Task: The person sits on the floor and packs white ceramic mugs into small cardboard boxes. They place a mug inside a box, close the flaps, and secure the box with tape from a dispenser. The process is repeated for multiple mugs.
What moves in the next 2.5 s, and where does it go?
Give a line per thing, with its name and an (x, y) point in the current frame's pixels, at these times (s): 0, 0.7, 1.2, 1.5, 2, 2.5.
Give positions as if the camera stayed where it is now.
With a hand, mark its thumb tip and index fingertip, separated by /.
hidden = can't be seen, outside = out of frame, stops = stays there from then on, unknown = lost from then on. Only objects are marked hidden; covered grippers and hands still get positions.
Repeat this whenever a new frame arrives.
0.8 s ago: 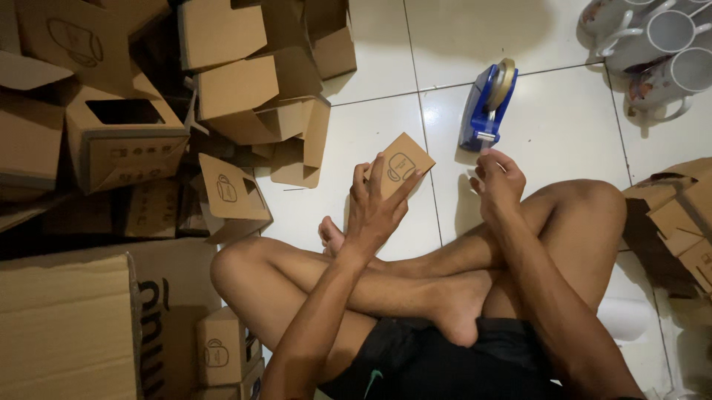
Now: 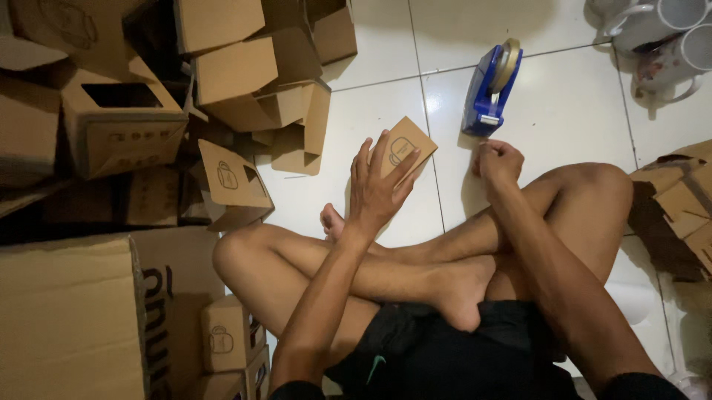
small strip of clear tape: (484, 141) (415, 172) (410, 166) (412, 171) stops
left hand: (412, 173)/(417, 153) (409, 172)/(413, 152) (407, 175)/(405, 144) (407, 177)/(404, 146) (411, 157)/(401, 140) (412, 154)/(402, 141)
right hand: (483, 147)/(480, 146) (415, 168)/(414, 170) stops

